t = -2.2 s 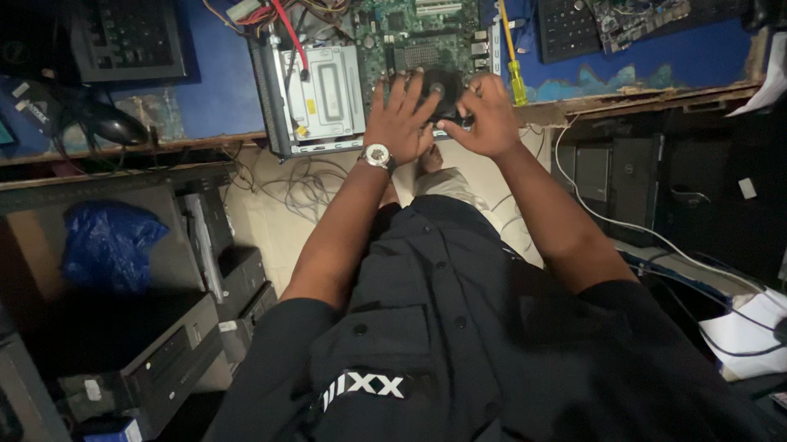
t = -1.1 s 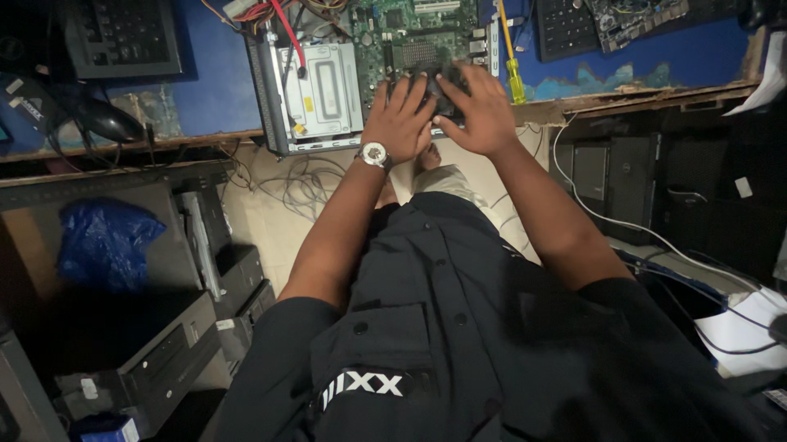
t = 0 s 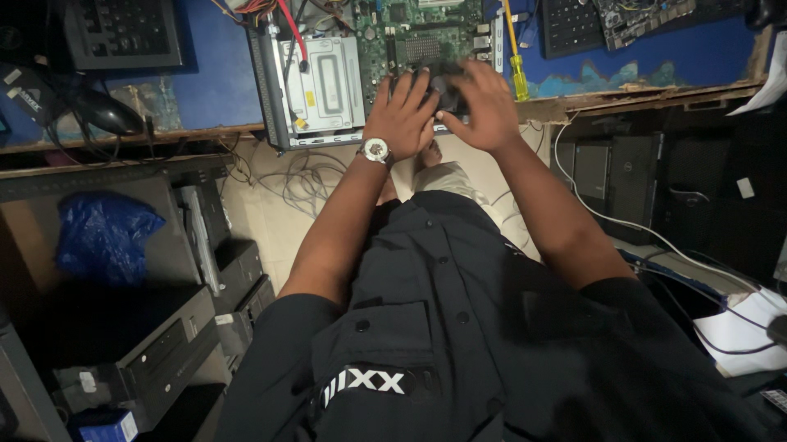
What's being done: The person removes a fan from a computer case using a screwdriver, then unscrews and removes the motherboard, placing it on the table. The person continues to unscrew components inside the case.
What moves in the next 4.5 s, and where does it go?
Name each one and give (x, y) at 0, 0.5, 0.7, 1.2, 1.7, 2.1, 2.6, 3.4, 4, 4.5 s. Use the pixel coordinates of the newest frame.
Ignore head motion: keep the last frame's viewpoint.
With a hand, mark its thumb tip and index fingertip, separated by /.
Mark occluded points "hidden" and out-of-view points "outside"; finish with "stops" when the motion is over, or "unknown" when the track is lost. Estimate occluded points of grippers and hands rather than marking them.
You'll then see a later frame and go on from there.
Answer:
yellow screwdriver: (514, 54) (514, 54) (514, 54) (514, 54) (514, 54) (518, 45) (538, 28) (640, 13) (637, 38) (649, 35)
left hand: (430, 121)/(432, 92) (430, 121)/(433, 91) (430, 123)/(428, 95) (432, 123)/(433, 89) (433, 119)/(422, 75) (434, 121)/(421, 78) (418, 107)/(413, 81) (719, 311)/(765, 279) (765, 439)/outside (653, 302)/(753, 289)
right hand: (443, 117)/(451, 80) (442, 117)/(442, 75) (442, 115)/(459, 97) (444, 118)/(451, 81) (503, 92)/(520, 66) (517, 103)/(536, 89) (549, 76)/(556, 75) (681, 25)/(699, 18) (675, 55)/(702, 40) (689, 64)/(729, 39)

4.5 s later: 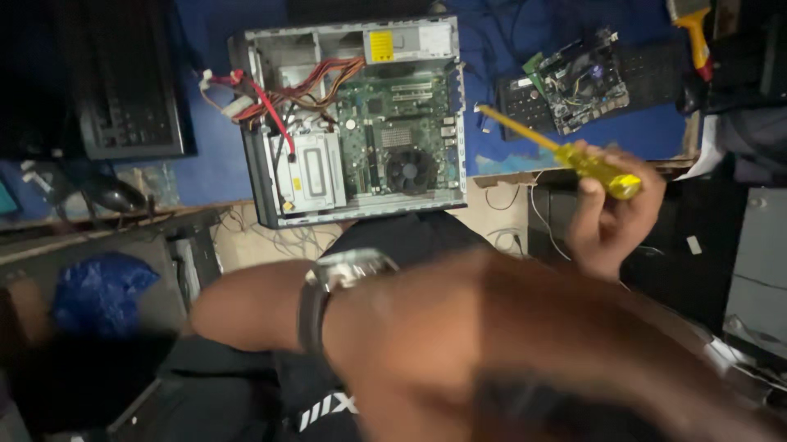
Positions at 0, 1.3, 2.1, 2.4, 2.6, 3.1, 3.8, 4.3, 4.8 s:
yellow screwdriver: (561, 151) (471, 187) (449, 196) (436, 195) (431, 192) (452, 209) (464, 194) (456, 187) (459, 190)
left hand: (504, 429)/(559, 422) (437, 188)/(446, 182) (437, 197)/(433, 188) (434, 203)/(443, 189) (428, 197)/(438, 187) (436, 198)/(440, 188) (447, 197)/(451, 182) (436, 191)/(435, 182) (434, 204)/(446, 185)
right hand: (592, 176)/(618, 158) (478, 195)/(482, 174) (475, 200)/(462, 206) (446, 200)/(459, 211) (443, 193)/(468, 206) (441, 229)/(458, 220) (452, 203)/(471, 196) (483, 215)/(479, 186) (461, 195)/(471, 183)

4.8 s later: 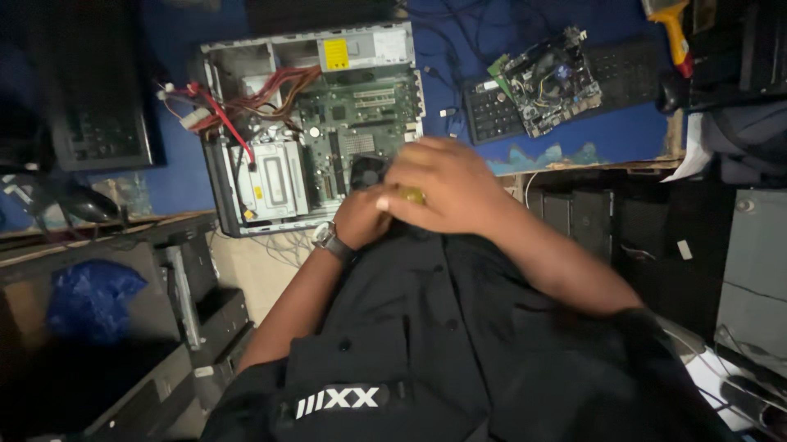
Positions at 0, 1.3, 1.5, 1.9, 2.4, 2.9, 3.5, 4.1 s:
yellow screwdriver: (407, 194) (394, 202) (389, 201) (394, 207) (401, 215) (394, 198) (393, 196) (386, 200)
right hand: (388, 204)/(403, 189) (386, 233)/(408, 196) (378, 220)/(373, 194) (397, 235)/(371, 207) (366, 236)/(393, 232) (406, 227)/(371, 207) (406, 240)/(394, 200) (396, 217)/(383, 198)

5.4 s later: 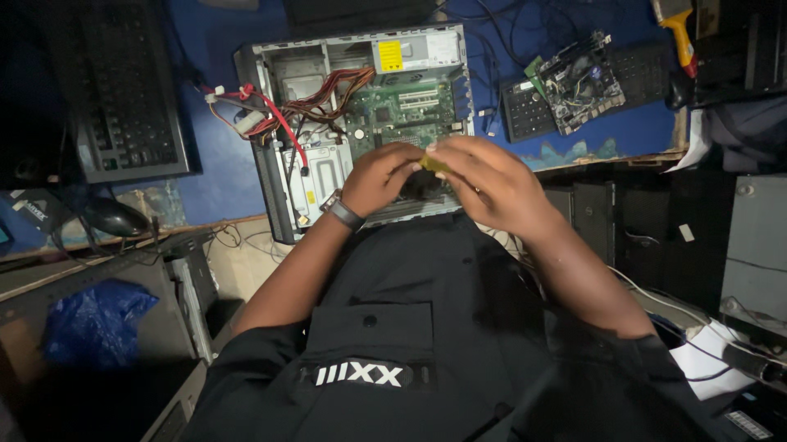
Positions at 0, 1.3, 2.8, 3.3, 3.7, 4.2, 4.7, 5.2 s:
yellow screwdriver: (428, 163) (409, 168) hidden hidden (415, 151) (415, 147) (410, 138) (404, 130)
left hand: (417, 166)/(424, 153) (414, 174)/(416, 168) (412, 161)/(412, 145) (414, 158)/(410, 145) (412, 162)/(424, 148) (410, 163)/(411, 143) (402, 158)/(403, 143) (413, 155)/(402, 130)
right hand: (448, 175)/(435, 149) (409, 166)/(440, 179) (425, 163)/(406, 139) (407, 152)/(449, 148) (428, 174)/(415, 154) (435, 171)/(420, 153) (430, 159)/(405, 136) (431, 154)/(405, 136)

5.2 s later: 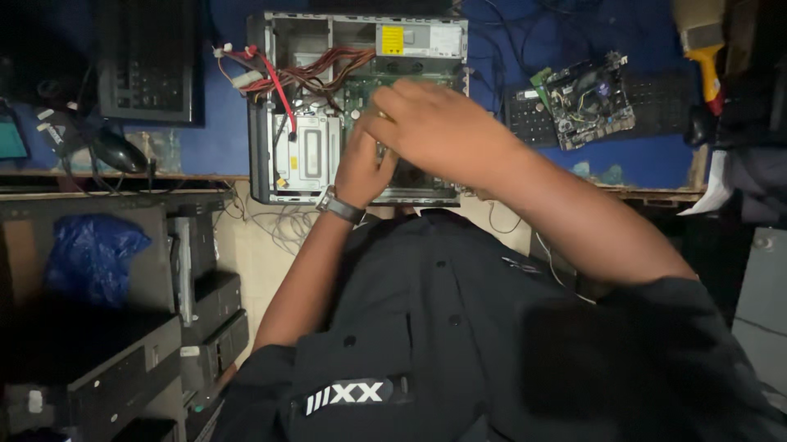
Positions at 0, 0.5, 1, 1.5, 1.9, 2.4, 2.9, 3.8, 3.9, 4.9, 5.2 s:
yellow screwdriver: (382, 119) (387, 128) (392, 136) (390, 152) (382, 183) (384, 180) (397, 197) (417, 213) (414, 215) (404, 192) (406, 196)
left hand: (394, 148)/(385, 120) (397, 147)/(397, 127) (402, 147)/(395, 127) (380, 165)/(379, 147) (386, 191)/(384, 177) (385, 190)/(385, 176) (396, 195)/(388, 182) (399, 203)/(405, 190) (396, 206)/(403, 196) (395, 193)/(401, 180) (392, 201)/(406, 180)
right hand: (399, 146)/(375, 123) (409, 140)/(388, 113) (404, 158)/(386, 115) (403, 167)/(386, 132) (391, 198)/(367, 166) (396, 187)/(364, 164) (377, 206)/(385, 199) (388, 227)/(417, 223) (407, 235)/(427, 230) (383, 217)/(395, 192) (396, 206)/(417, 216)

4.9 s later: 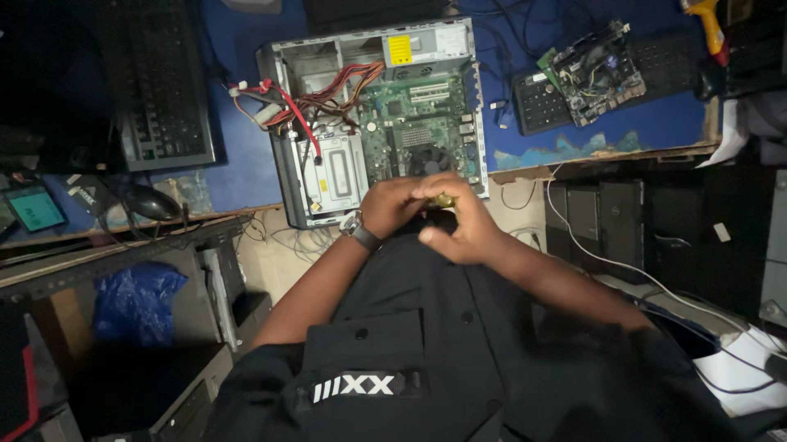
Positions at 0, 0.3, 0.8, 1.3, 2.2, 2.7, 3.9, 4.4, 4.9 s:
yellow screwdriver: (439, 199) (442, 203) (446, 209) (450, 215) (425, 191) (416, 193) hidden (439, 183) (460, 172)
left hand: (426, 199)/(430, 186) (424, 208)/(435, 185) (426, 208)/(435, 188) (429, 209)/(438, 190) (414, 197)/(420, 182) (411, 195)/(414, 185) (412, 194)/(419, 183) (435, 196)/(437, 178) (452, 187)/(446, 177)
right hand: (430, 230)/(435, 203) (439, 217)/(458, 221) (435, 206)/(449, 216) (420, 216)/(447, 223) (416, 201)/(429, 180) (450, 225)/(417, 202) (450, 215)/(407, 204) (450, 197)/(428, 167) (480, 192)/(464, 157)

